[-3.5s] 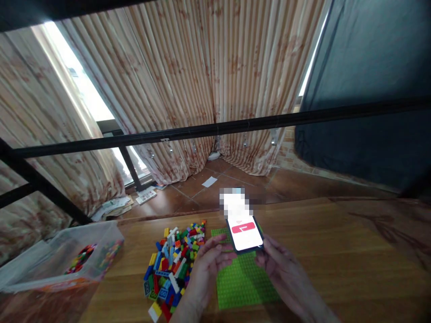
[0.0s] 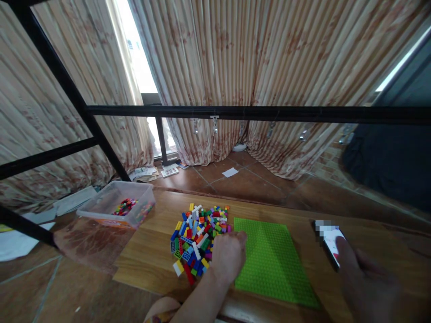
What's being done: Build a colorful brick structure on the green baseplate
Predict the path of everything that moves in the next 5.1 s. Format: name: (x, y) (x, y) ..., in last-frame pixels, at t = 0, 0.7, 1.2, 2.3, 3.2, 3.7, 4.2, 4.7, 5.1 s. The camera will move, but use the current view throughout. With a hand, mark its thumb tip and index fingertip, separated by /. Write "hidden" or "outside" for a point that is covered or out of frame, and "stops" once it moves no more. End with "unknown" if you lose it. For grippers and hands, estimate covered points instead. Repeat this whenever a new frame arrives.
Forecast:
smartphone: (333, 244) (340, 250) stops
yellow brick: hidden hidden hidden hidden hidden (193, 208) (195, 208) (276, 228) (284, 236)
left hand: (236, 244)/(242, 248) (193, 207)/(189, 209) (185, 205)/(182, 208) (140, 208)/(139, 210) (142, 207)/(141, 207) (145, 207)/(142, 208) (159, 202)/(157, 204) (237, 224)/(235, 227) (251, 243)/(253, 241)
right hand: (345, 250)/(348, 265) (220, 267)/(216, 255) (214, 259)/(212, 249) (176, 279)/(171, 272) (184, 216)/(180, 212) (191, 211)/(189, 207) (194, 211)/(188, 203) (276, 232)/(273, 224) (285, 242)/(277, 228)

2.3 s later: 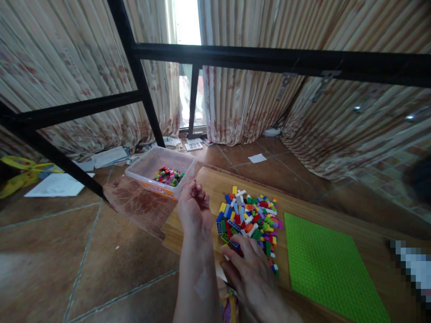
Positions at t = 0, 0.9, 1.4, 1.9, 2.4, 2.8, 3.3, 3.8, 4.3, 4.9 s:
yellow brick: hidden hidden (234, 189) (256, 193) (355, 238) (356, 247) (315, 241) (313, 239) stops
left hand: (198, 180)/(195, 182) (200, 179)/(197, 179) (202, 180)/(198, 181) (219, 178)/(215, 180) (311, 224)/(303, 224) (318, 246)/(317, 243) (307, 245)/(313, 241) (305, 245)/(310, 240) (304, 244)/(309, 238) (307, 245)/(312, 235)
right hand: (228, 260)/(222, 251) (233, 197)/(226, 192) (233, 192)/(229, 187) (256, 196)/(249, 185) (360, 244)/(351, 232) (362, 255)/(350, 236) (320, 247)/(310, 228) (319, 242)/(311, 237) (316, 238)/(308, 234) (316, 238)/(308, 234)

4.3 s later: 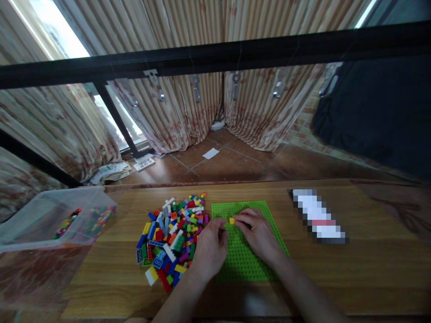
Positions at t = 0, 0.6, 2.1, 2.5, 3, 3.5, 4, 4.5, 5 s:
left hand: (224, 233)/(229, 225) (226, 233)/(233, 220) (224, 236)/(232, 224) (223, 235)/(231, 225) (175, 202)/(180, 198) (146, 227)/(146, 231) (156, 219)/(155, 217) (167, 201)/(171, 206) (232, 220)/(235, 220)
right hand: (236, 222)/(231, 220) (236, 222)/(230, 220) (236, 222)/(232, 220) (235, 222)/(233, 219) (242, 211)/(238, 211) (234, 222)/(236, 223) (234, 223)/(235, 225) (233, 216)/(232, 210) (245, 218)/(243, 209)

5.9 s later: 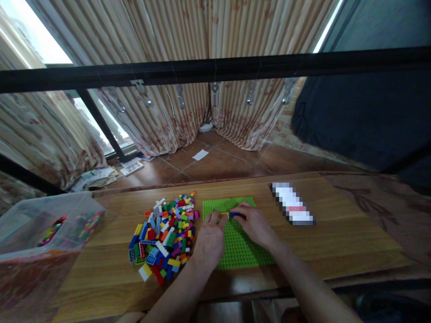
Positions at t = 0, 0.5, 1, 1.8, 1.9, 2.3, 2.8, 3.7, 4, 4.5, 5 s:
dark green brick: hidden hidden hidden hidden hidden hidden hidden (168, 242) (168, 242) (167, 245) (217, 217)
left hand: (216, 232)/(226, 216) (218, 233)/(227, 215) (221, 228)/(228, 216) (219, 231)/(228, 216) (218, 233)/(226, 213) (196, 209)/(199, 196) (166, 198)/(167, 190) (152, 196)/(155, 189) (147, 197)/(151, 191) (150, 196)/(154, 191) (190, 207)/(197, 205)
right hand: (235, 216)/(228, 213) (233, 216)/(227, 213) (234, 215)/(230, 215) (241, 206)/(237, 204) (243, 201)/(239, 203) (227, 209)/(221, 204) (216, 238)/(219, 217) (191, 244)/(186, 230) (174, 252)/(170, 238) (169, 249)/(163, 240) (219, 223)/(213, 211)

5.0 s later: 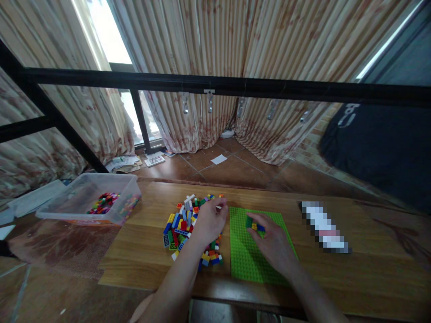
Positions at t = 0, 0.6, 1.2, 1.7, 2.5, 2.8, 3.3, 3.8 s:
dark green brick: (249, 222) (251, 233) (248, 231) (248, 231) (247, 230) (250, 229) stops
left hand: (227, 206)/(233, 206) (239, 230)/(244, 223) (249, 236)/(246, 219) (248, 237)/(245, 219) (247, 235)/(241, 220) (248, 237)/(244, 222) (249, 228)/(248, 221) (250, 230)/(249, 223)
right hand: (251, 228)/(245, 215) (256, 239)/(250, 221) (253, 227)/(256, 214) (252, 227)/(256, 215) (250, 226)/(253, 214) (266, 216)/(260, 211) (270, 220)/(262, 215) (263, 225)/(255, 224)

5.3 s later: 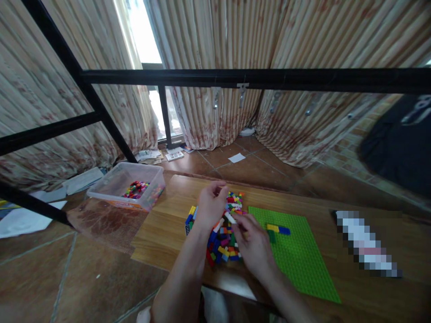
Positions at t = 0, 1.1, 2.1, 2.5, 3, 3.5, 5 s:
long white brick: (230, 218) (280, 232) (281, 230) (282, 233) stops
left hand: (227, 188)/(229, 186) (266, 226)/(268, 221) (271, 227)/(268, 225) (266, 216)/(266, 215) (228, 186)/(227, 182) (227, 185)/(228, 183) (230, 191)/(232, 192)
right hand: (236, 225)/(229, 217) (287, 233)/(282, 235) (284, 233)/(289, 233) (308, 219)/(304, 227) (271, 224)/(267, 228) (226, 229)/(218, 225) (231, 224)/(226, 218)

